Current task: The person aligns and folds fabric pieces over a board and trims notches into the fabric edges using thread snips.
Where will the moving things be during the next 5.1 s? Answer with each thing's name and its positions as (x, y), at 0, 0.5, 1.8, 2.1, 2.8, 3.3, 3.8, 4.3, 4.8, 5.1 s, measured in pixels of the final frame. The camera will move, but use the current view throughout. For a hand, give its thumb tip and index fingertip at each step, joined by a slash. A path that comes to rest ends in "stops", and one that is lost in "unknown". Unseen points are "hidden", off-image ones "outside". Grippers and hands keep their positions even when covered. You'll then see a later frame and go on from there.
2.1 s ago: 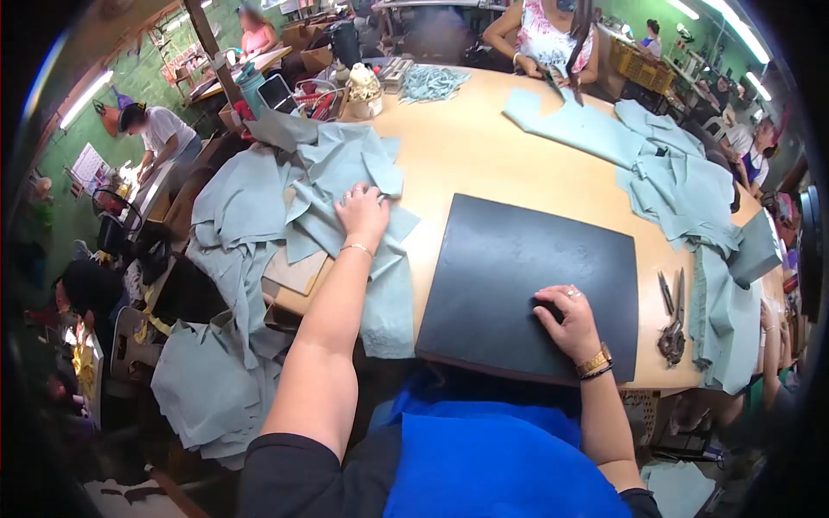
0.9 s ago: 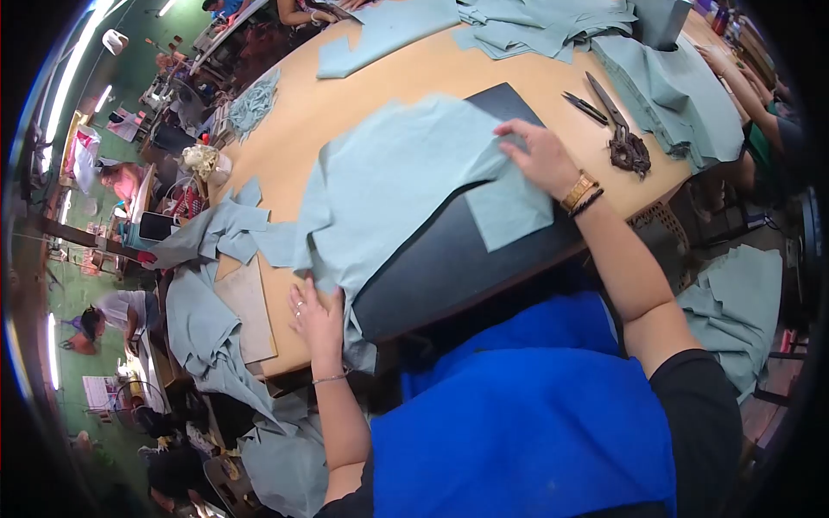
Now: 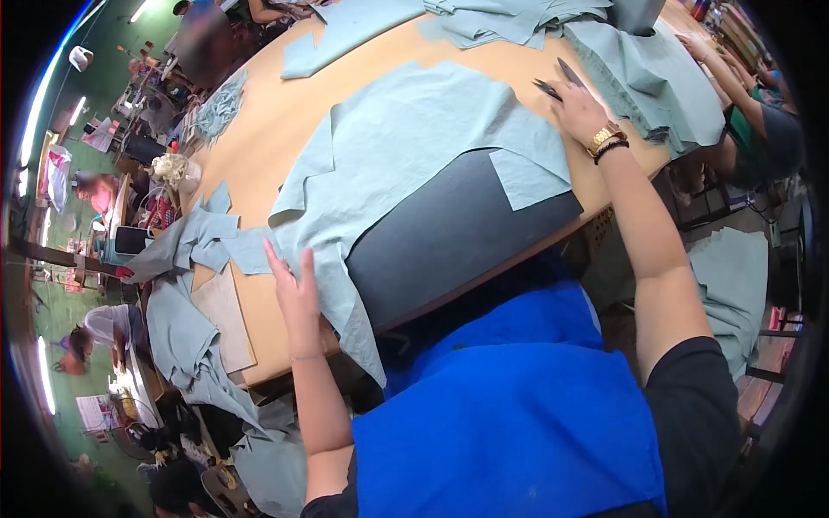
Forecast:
pale green fabric piece: (395, 149) (370, 157) (370, 136) (375, 143) (356, 151) (352, 157) (353, 159) (350, 162) stops
black thread snips: (549, 91) (505, 126) (524, 120) (490, 156) (424, 200) (373, 238) stops
left hand: (310, 249)/(264, 241) (310, 287)/(304, 286) (402, 217)/(396, 187) (347, 246)/(331, 218) (321, 251)/(313, 240) (319, 269)/(305, 248) stops
right hand: (553, 102)/(550, 85) (495, 130)/(506, 109) (500, 116)/(499, 108) (485, 164)/(491, 148) (440, 168)/(431, 179) (363, 226)/(358, 254) (365, 223)/(364, 250) (363, 225)/(362, 253) stops

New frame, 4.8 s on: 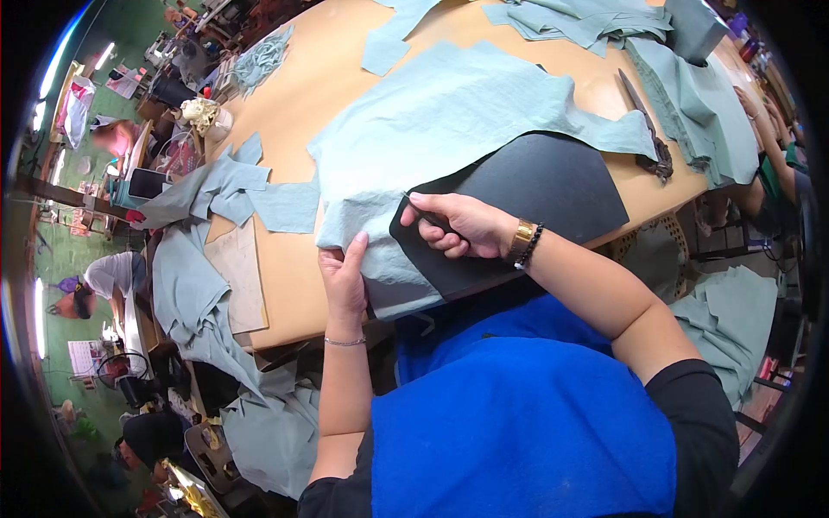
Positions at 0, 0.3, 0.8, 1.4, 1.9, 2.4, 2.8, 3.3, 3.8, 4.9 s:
pale green fabric piece: (414, 129) (413, 131) (417, 127) (436, 125) (450, 99) (438, 94) (434, 95) (430, 97) (401, 113) (437, 252)
black thread snips: (429, 215) (428, 216) (432, 217) (543, 171) (562, 149) (548, 146) (547, 146) (545, 147) (591, 175) hidden
right hand: (414, 196)/(411, 224) (416, 200)/(414, 227) (420, 199)/(416, 228) (536, 146)/(518, 168) (558, 133)/(538, 146) (543, 130)/(527, 141) (541, 128)/(526, 140) (539, 129)/(525, 146) (581, 150)/(565, 163) (601, 149)/(587, 125)

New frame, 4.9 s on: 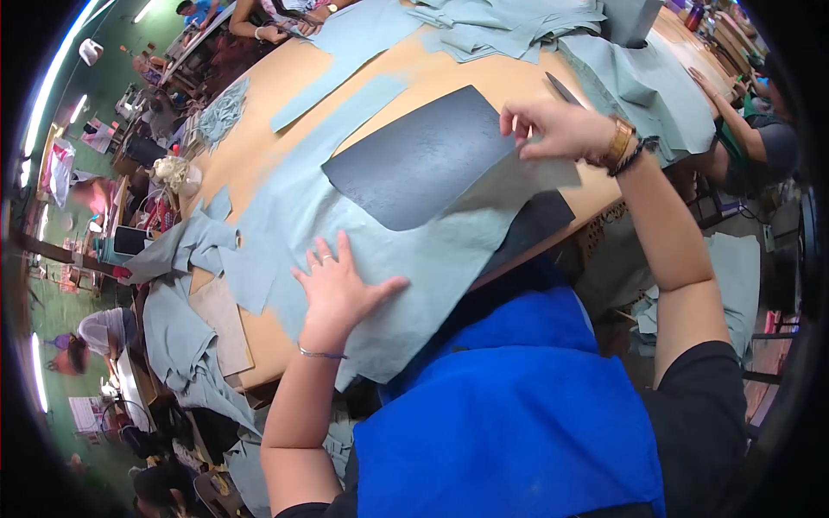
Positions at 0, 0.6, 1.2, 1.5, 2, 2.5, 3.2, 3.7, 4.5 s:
pale green fabric piece: (389, 278) (395, 243) (415, 257) (420, 257) (421, 253) (422, 259) (408, 256) (394, 261) (459, 218)
left hand: (398, 284)/(340, 234) (473, 215)/(442, 192) (442, 215)/(438, 208) (448, 208)/(442, 205) (432, 206)/(439, 199) (419, 204)/(437, 203) (392, 197)/(404, 192) (395, 196)/(402, 185) (462, 286)/(429, 232)
right hand: (527, 156)/(511, 136) (466, 193)/(455, 184) (522, 133)/(512, 114) (482, 178)/(466, 166) (483, 193)/(476, 190) (488, 206)/(470, 194) (468, 213)/(445, 196) (463, 204)/(448, 199) (469, 164)/(457, 149)

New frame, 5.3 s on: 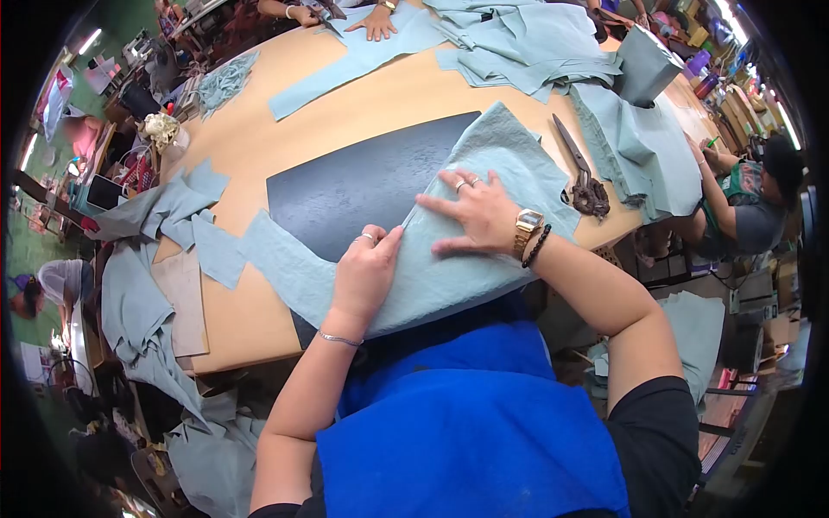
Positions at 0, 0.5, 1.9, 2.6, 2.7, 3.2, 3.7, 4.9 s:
pale green fabric piece: (447, 253) (445, 258) (437, 248) (439, 248) (439, 247) (445, 242) (452, 236) outside
left hand: (396, 242)/(399, 230) (380, 264)/(381, 254) (337, 282)/(350, 275) (333, 281)/(342, 276) (326, 282)/(335, 279) (317, 282)/(323, 279) (349, 324)/(295, 295) unknown
right hand: (435, 246)/(427, 195) (413, 275)/(402, 226) (385, 315)/(365, 262) (387, 318)/(366, 268) (385, 319)/(364, 268) (373, 324)/(344, 273) (396, 316)/(379, 258) (425, 228)/(419, 199)

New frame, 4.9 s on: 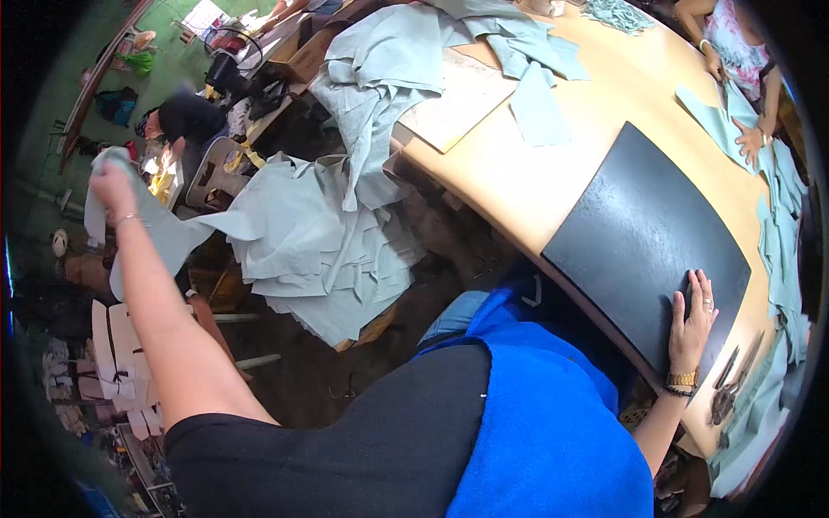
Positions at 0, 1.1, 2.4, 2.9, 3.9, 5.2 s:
pale green fabric piece: (525, 45) (525, 45) (648, 99) (707, 201) (716, 228) (719, 239)
heap of pale green fabric: (382, 71) (385, 50) (444, 69) stops
left hand: (107, 163)/(106, 171) (400, 83)/(398, 67) (648, 223)/(656, 202) (620, 318)/(621, 299) (605, 218)/(616, 186) (626, 225)/(628, 226)

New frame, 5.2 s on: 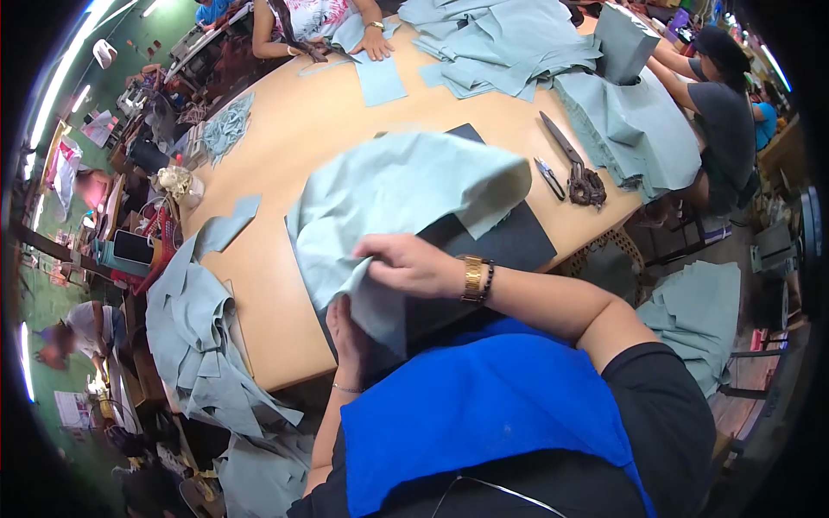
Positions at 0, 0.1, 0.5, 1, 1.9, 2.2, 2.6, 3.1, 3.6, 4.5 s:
black thread snips: (549, 179) (549, 179) (549, 179) (545, 171) (399, 249) (390, 256) (391, 255) (393, 253) (388, 256) (408, 259)
pale green fabric piece: (389, 194) (379, 239) (348, 124) (382, 172) (371, 185) (369, 188) (368, 185) (366, 184) (365, 185) (376, 185)
left hand: (338, 292)/(345, 284) (340, 297)/(344, 287) (307, 194)/(266, 153) (363, 267)/(314, 240) (346, 268)/(341, 255) (341, 275)/(327, 257) (340, 276)/(325, 258) (339, 278)/(325, 258) (340, 277)/(325, 257) (336, 295)/(314, 275)
right hand: (372, 269)/(357, 260) (330, 313)/(312, 313) (456, 137)/(398, 146) (553, 177)/(548, 159) (396, 250)/(392, 262) (381, 244)/(376, 267) (381, 241)/(377, 265) (385, 242)/(382, 264) (378, 244)/(378, 267) (398, 248)/(397, 270)

